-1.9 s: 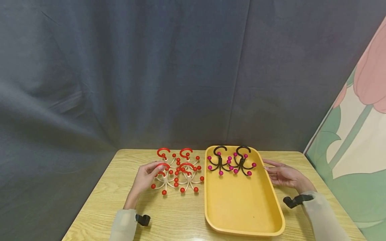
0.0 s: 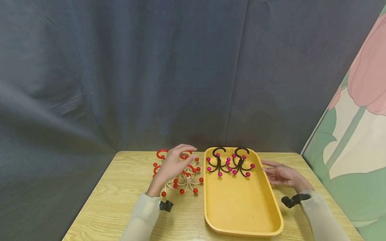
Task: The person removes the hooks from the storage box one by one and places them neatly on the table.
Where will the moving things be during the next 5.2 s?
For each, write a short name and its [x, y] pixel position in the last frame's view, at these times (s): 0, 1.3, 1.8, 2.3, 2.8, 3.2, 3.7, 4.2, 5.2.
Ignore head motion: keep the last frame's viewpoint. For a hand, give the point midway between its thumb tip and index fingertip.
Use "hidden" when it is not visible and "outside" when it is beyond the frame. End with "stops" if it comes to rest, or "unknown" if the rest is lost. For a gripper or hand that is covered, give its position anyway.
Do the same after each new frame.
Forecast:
left hand: [201, 154] [222, 145] [225, 146] [227, 148] [226, 149] [226, 148] [227, 144] [228, 143] [221, 152]

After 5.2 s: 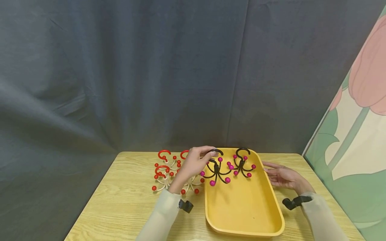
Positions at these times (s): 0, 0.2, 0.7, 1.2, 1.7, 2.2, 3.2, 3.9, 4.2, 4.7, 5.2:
black hook with magenta balls: [217, 169] [212, 171] [204, 182] [190, 189] [186, 196] [186, 199] stops
left hand: [222, 152] [219, 155] [209, 164] [196, 171] [191, 179] [193, 184] [200, 178] [221, 162] [226, 158] [234, 151] [241, 147]

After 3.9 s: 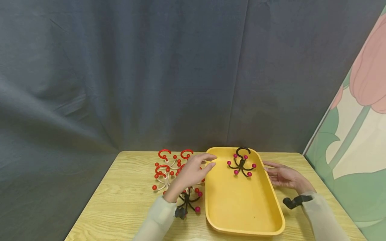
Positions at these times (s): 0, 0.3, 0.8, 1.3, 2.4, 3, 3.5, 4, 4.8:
left hand: [221, 161] [226, 157] [234, 150] [241, 146] [250, 147] stops

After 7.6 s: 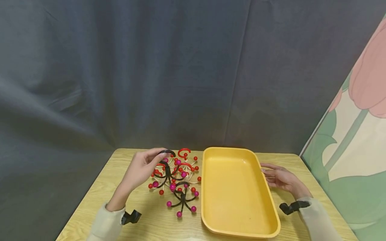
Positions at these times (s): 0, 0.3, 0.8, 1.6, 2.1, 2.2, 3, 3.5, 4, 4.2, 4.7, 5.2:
black hook with magenta balls: [167, 171] [158, 182] [154, 191] [155, 197] stops
left hand: [173, 154] [163, 165] [157, 174] [159, 183] [160, 184] [160, 184] [158, 184] [157, 186] [155, 181] [151, 175] [142, 164] unknown
right hand: [264, 168] [264, 168] [265, 168] [265, 168] [265, 168] [265, 168] [265, 168] [265, 168] [266, 165] [269, 159] [281, 143] unknown

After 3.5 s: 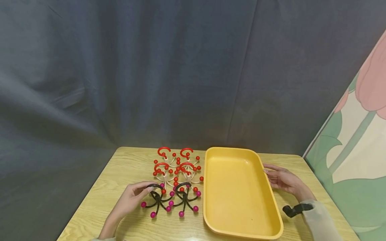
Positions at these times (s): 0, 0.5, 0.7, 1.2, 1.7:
left hand: [159, 186] [157, 180] [153, 174] [144, 163] unknown
right hand: [268, 169] [269, 166] [273, 160] [285, 144] unknown

